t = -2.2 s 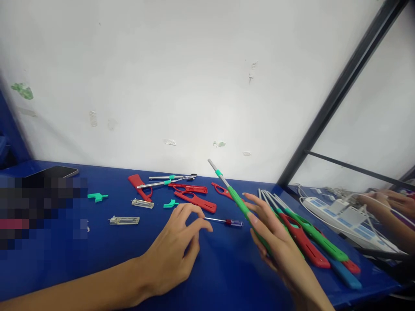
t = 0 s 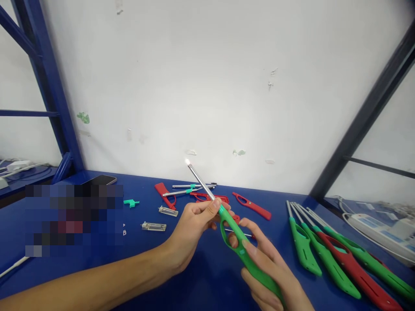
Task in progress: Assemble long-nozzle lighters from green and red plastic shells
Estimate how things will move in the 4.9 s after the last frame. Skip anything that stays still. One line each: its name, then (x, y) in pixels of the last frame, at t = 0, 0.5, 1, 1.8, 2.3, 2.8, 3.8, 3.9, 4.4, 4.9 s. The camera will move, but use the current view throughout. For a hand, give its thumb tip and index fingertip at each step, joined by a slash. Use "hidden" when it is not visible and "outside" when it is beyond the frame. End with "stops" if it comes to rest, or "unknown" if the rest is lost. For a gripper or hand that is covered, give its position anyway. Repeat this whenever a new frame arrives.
green long-nozzle lighter: (241, 240) (240, 241) (271, 229) (327, 243) (325, 255) stops
left hand: (228, 197)/(233, 214) (228, 196)/(232, 214) (225, 214)/(231, 224) (227, 246)/(234, 254) (225, 245)/(241, 234) (228, 264)/(253, 240) (239, 278)/(252, 242) (239, 275)/(251, 240) (239, 277)/(254, 241) (234, 265)/(253, 242)
right hand: (243, 237)/(236, 221) (241, 234)/(231, 214) (257, 225)/(252, 211) (309, 239)/(313, 227) (248, 253)/(234, 230) (245, 266)/(230, 257) (245, 274)/(217, 254) (242, 270)/(216, 252) (240, 264)/(218, 249) (236, 260)/(214, 245)

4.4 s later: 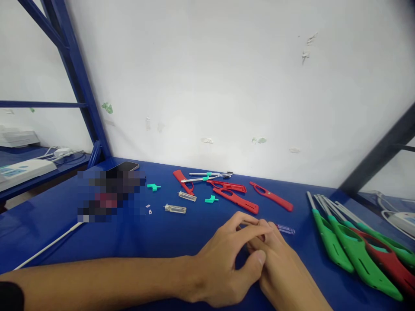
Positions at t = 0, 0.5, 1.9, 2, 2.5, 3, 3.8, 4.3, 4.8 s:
red lighter shell half: (238, 200) (238, 200) (238, 200) (238, 200) (235, 196) (235, 192) (231, 250) (235, 249) (233, 247)
metal nozzle tube with teal collar and wires: (206, 179) (206, 179) (206, 179) (206, 179) (211, 175) (210, 179) (208, 185) (215, 201) (218, 208)
left hand: (262, 260)/(277, 229) (256, 249)/(276, 230) (250, 237)/(265, 242) (250, 237)/(262, 242) (222, 181)/(219, 172) unknown
right hand: (259, 249)/(236, 234) (255, 245)/(232, 229) (254, 245)/(235, 241) (254, 244)/(236, 242) (234, 209)/(236, 197) (234, 203)/(235, 192) (229, 245)/(229, 228) (240, 255)/(236, 232) (244, 254)/(237, 240)

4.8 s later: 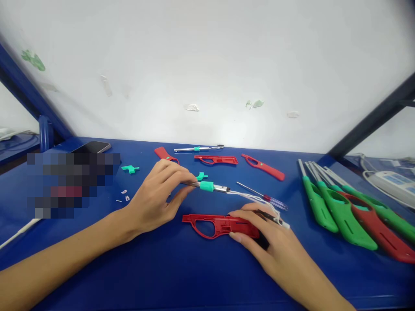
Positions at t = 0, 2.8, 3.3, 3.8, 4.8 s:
red lighter shell half: (222, 225) (238, 225) hidden hidden (249, 240)
metal nozzle tube with teal collar and wires: (206, 186) (203, 188) (203, 190) (203, 191) (188, 196)
left hand: (190, 182)/(195, 185) (192, 197)/(193, 191) unknown
right hand: (234, 229)/(227, 216) (242, 232)/(240, 215) unknown

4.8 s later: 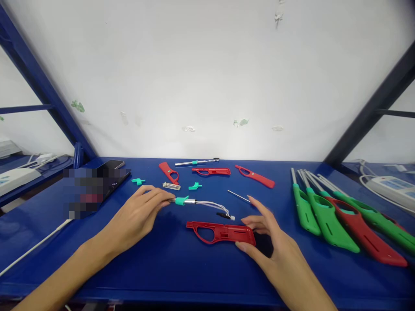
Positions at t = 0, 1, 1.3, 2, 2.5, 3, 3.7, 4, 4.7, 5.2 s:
red lighter shell half: (222, 232) (223, 237) (221, 238) (208, 240) (210, 240) (215, 258) (213, 257) (207, 259) (212, 251) (212, 252)
metal nozzle tube with teal collar and wires: (180, 200) (176, 226) (171, 234) (177, 239) (179, 253) stops
left hand: (166, 202)/(175, 201) (164, 227)/(172, 222) (170, 239)/(179, 219) (172, 244)/(193, 232) (180, 259)/(195, 248) (184, 260)/(199, 251) (173, 259)/(196, 252) (171, 260)/(196, 253) (176, 253)/(197, 252) (171, 259)/(199, 251)
right hand: (246, 234)/(252, 199) (244, 237)/(237, 215) (241, 239)/(232, 223) (207, 245)/(197, 233) (211, 247)/(203, 252) (224, 252)/(207, 261) (218, 250)/(206, 259) (206, 257)/(204, 261) (219, 246)/(204, 255) (218, 244)/(205, 253)

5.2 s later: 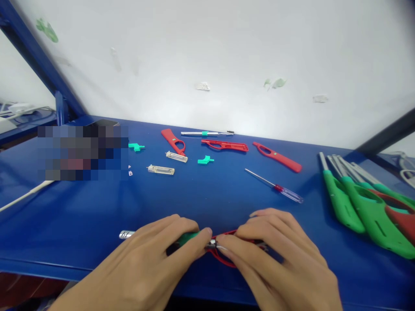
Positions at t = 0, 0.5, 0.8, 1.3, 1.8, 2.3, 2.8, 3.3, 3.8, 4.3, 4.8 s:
red lighter shell half: (231, 242) (230, 242) (230, 242) (228, 244) (227, 243) (236, 245) (235, 247) (229, 248) (232, 231) (234, 232) (235, 233)
metal nozzle tube with teal collar and wires: (187, 239) (185, 239) (184, 240) (183, 242) (183, 244) (182, 247) (181, 251) (180, 246) (169, 227) stops
left hand: (174, 244)/(211, 238) (176, 241)/(209, 238) (180, 244)/(208, 240) (184, 248)/(205, 244) (186, 250)/(202, 244) (188, 241)/(203, 247) (184, 248)/(200, 245) (182, 241)/(201, 242) (171, 230)/(190, 223) (170, 229)/(188, 226) (174, 229)/(188, 225)
right hand: (239, 233)/(221, 243) (239, 234)/(220, 245) (240, 237)/(219, 248) (231, 242)/(214, 248) (222, 251)/(215, 259) (222, 255)/(212, 254) (223, 256)/(210, 252) (217, 256)/(211, 243) (253, 240)/(243, 236) (255, 240)/(240, 236) (260, 236)/(243, 236)

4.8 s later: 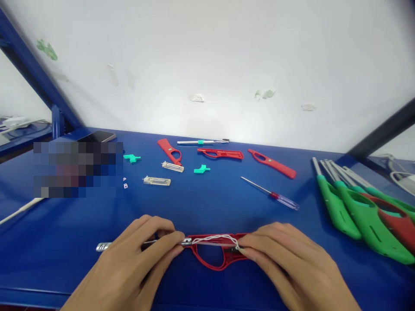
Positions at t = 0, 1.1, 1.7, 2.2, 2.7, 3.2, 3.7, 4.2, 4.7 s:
teal plastic trigger: (202, 169) (202, 169) (204, 172) (205, 195) (207, 257) (205, 249) (211, 239) (217, 251) (222, 249)
left hand: (170, 244)/(184, 239) (141, 207)/(147, 196) (200, 177)/(201, 166) unknown
right hand: (256, 249)/(240, 248) (254, 256)/(235, 250) (256, 252)/(235, 248) (254, 253)/(235, 250) (247, 251)/(234, 249) stops

